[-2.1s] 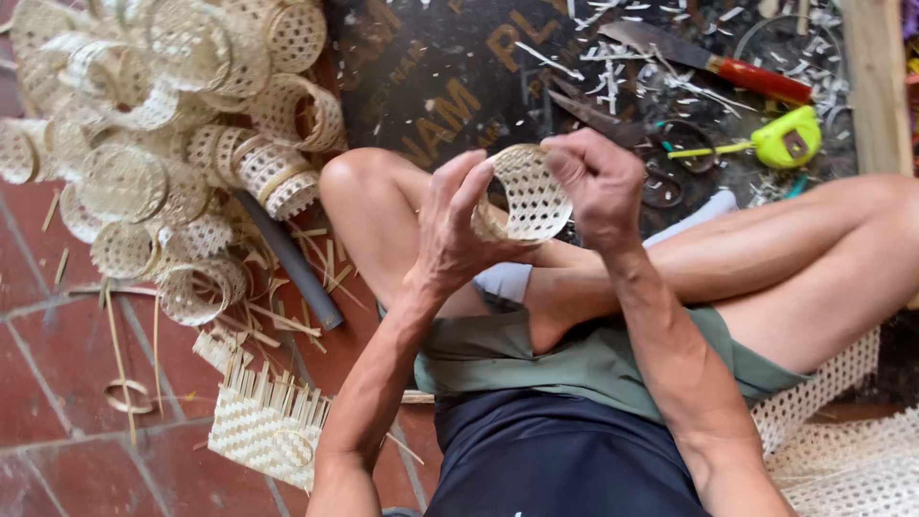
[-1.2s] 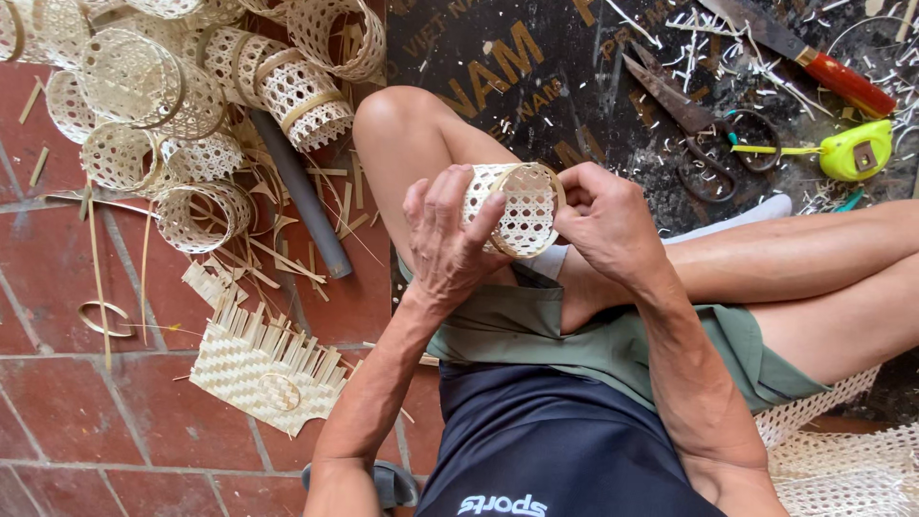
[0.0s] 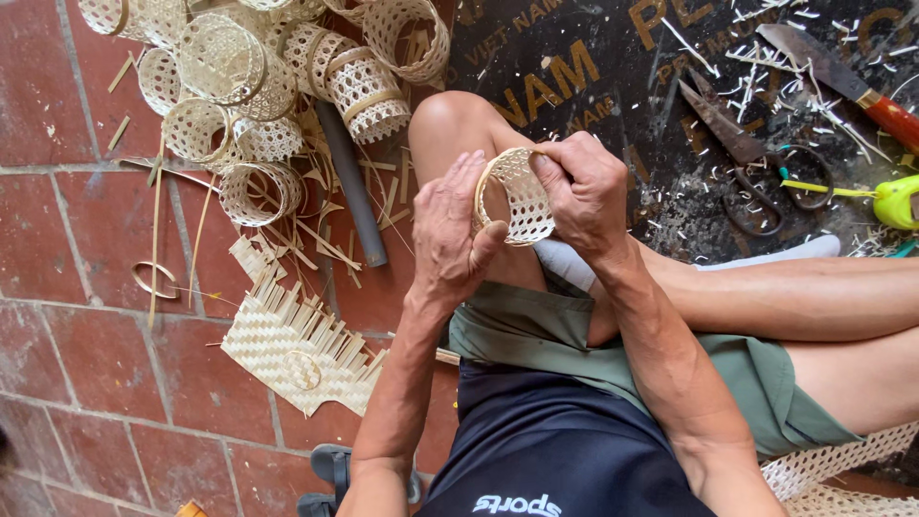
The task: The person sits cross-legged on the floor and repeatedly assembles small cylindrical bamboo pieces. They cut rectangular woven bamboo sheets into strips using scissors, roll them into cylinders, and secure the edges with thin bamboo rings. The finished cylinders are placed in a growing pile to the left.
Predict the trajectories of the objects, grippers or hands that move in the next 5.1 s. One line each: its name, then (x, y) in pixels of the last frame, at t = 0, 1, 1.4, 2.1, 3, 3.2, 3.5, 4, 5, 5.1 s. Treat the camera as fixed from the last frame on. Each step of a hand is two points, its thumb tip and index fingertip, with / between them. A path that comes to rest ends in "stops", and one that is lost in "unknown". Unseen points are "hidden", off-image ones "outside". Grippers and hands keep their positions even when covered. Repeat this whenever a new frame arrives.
woven bamboo cylinder: (517, 197) (514, 205) (528, 200) (633, 65) (748, 91) (748, 91) (748, 91) (748, 91) (691, 95) (686, 97)
thin bamboo ring: hidden hidden hidden hidden hidden hidden (707, 128) (692, 116) (681, 94) (678, 96)
left hand: (506, 225)/(480, 159) (469, 184)/(497, 168) (473, 167)/(480, 140) (600, 130)/(603, 122) (618, 154)/(657, 107) (611, 93)/(623, 57) (687, 69)/(702, 64) (666, 99)/(666, 76) (661, 54)/(661, 54) (673, 56)/(682, 32)
right hand: (536, 154)/(537, 150) (536, 163)/(536, 171) (546, 162)/(545, 158) (684, 170)/(679, 142) unknown

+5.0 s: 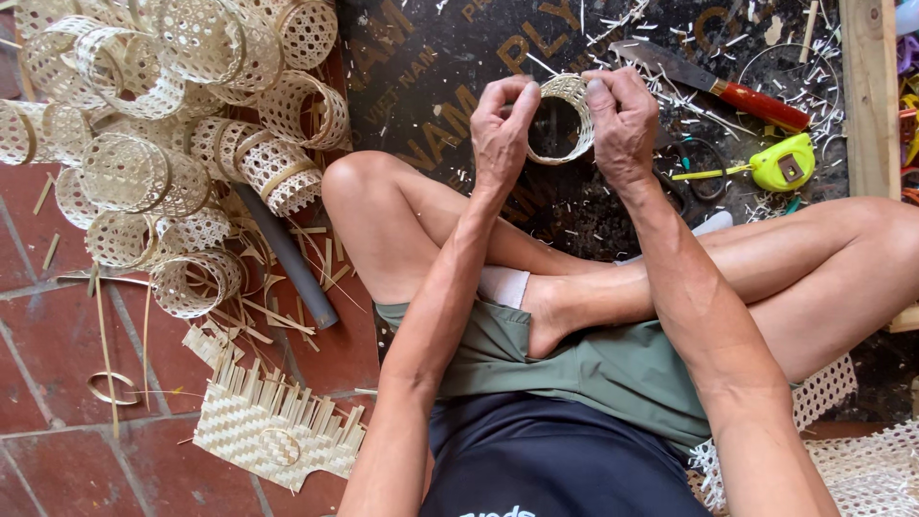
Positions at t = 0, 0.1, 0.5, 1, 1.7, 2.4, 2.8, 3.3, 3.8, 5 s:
woven bamboo cylinder: (557, 119) (554, 122) (557, 120) (557, 119) (580, 218) (564, 245) (552, 244) (460, 121) outside outside
thin bamboo ring: (557, 116) (554, 119) (557, 117) (557, 117) (583, 168) (565, 192) (554, 192) (463, 74) hidden hidden
left hand: (531, 87)/(533, 86) (540, 87)/(544, 66) (547, 79)/(564, 78) (508, 73)/(512, 44) (551, 281)/(562, 160) (543, 306)/(538, 195) (531, 304)/(522, 192) (482, 173)/(451, 73) outside (575, 208)/(590, 206)
right hand: (590, 82)/(588, 80) (586, 82)/(587, 81) (584, 77)/(589, 83) (615, 80)/(611, 66) (606, 172)/(598, 117) (595, 299)/(607, 170) (585, 289)/(592, 174) (578, 188)/(613, 94) (583, 188)/(591, 156) (899, 382)/(911, 364)

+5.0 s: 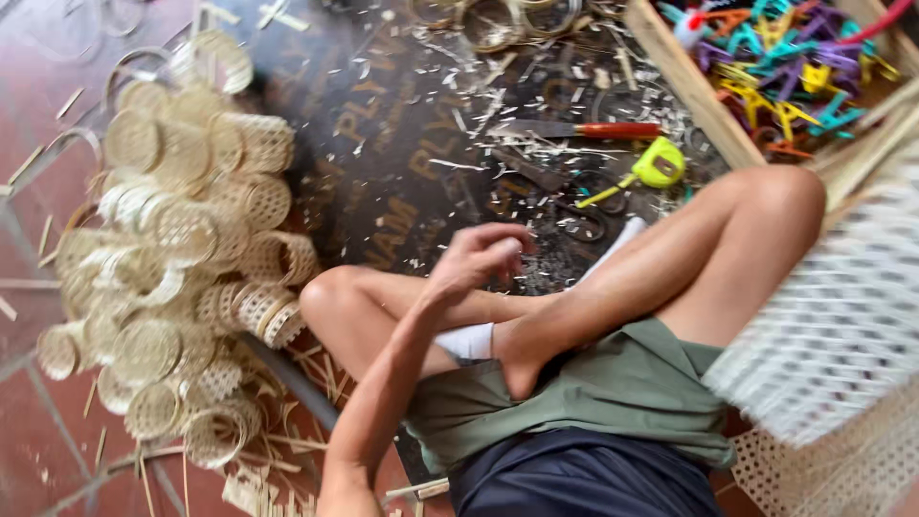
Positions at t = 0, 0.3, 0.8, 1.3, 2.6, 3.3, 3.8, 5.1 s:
rectangular woven bamboo strip: (826, 316) (491, 211) (384, 197) (355, 199) (410, 195) (421, 202) (436, 211) (497, 268)
dark metal scissors: (553, 184) (553, 184) (553, 184) (529, 184) (522, 207) (535, 207) (543, 193) (537, 189)
left hand: (513, 247)/(528, 241) (530, 256)/(542, 257) (406, 207)/(420, 192) (385, 198)/(388, 175) (461, 187)/(481, 178) (474, 199)/(484, 190) (492, 211)/(502, 195) (452, 227)/(452, 202)
right hand: (868, 297)/(871, 277) (519, 166)/(509, 157) (578, 201)/(571, 169) (537, 215)/(536, 191) (543, 238)/(513, 205) (538, 248)/(530, 235) (539, 235)/(535, 233) (566, 309)/(546, 304)

